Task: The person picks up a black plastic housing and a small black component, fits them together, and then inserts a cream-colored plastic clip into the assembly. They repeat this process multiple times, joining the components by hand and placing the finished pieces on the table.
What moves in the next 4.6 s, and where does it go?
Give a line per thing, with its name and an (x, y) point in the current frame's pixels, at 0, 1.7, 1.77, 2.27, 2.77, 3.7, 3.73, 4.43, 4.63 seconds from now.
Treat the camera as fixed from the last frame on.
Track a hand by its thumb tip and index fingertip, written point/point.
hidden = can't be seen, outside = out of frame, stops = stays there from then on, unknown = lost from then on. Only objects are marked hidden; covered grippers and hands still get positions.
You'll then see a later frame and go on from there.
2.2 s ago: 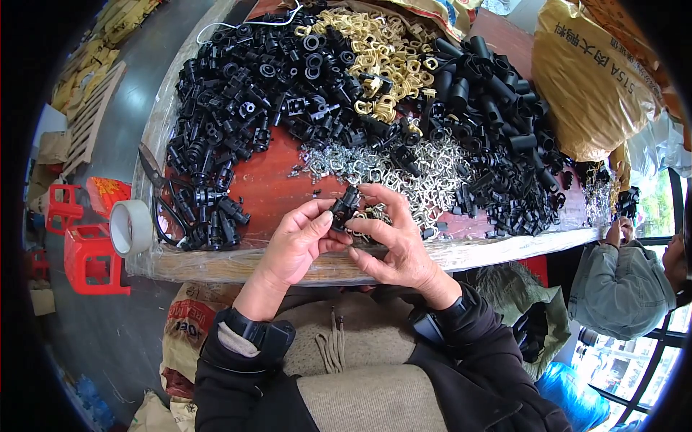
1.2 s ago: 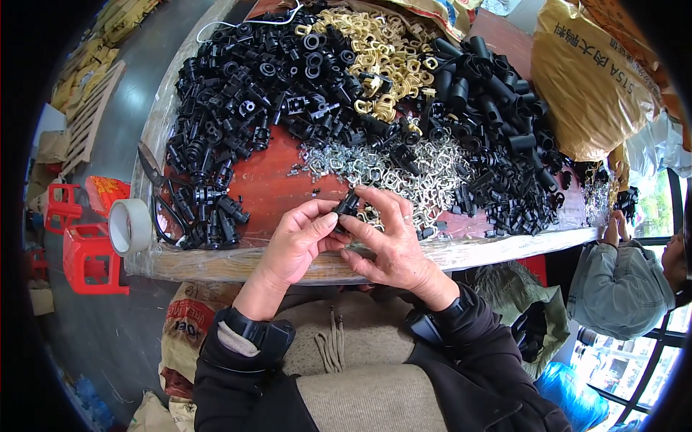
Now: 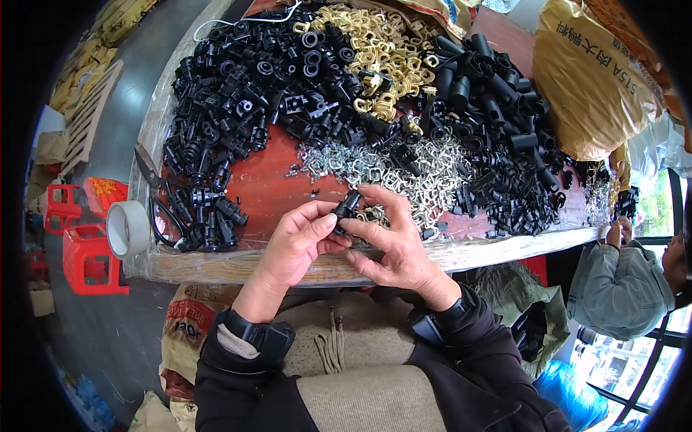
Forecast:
black plastic housing: (346, 210) (346, 210) (346, 210) (347, 210) (345, 210) (339, 203) (340, 203) (340, 198) (330, 197)
left hand: (328, 217)/(341, 207) (331, 221)/(344, 209) (330, 221)/(343, 209) (331, 220)/(342, 209) (331, 218)/(343, 207) (324, 211)/(336, 201) (326, 211)/(338, 201) (325, 205)/(337, 195) (317, 206)/(329, 196)
right hand: (357, 255)/(349, 224) (356, 256)/(350, 225) (356, 258)/(349, 227) (355, 257)/(345, 228) (353, 254)/(349, 223) (362, 276)/(354, 261) (362, 276)/(354, 261) (375, 245)/(378, 236) (361, 252)/(362, 241)

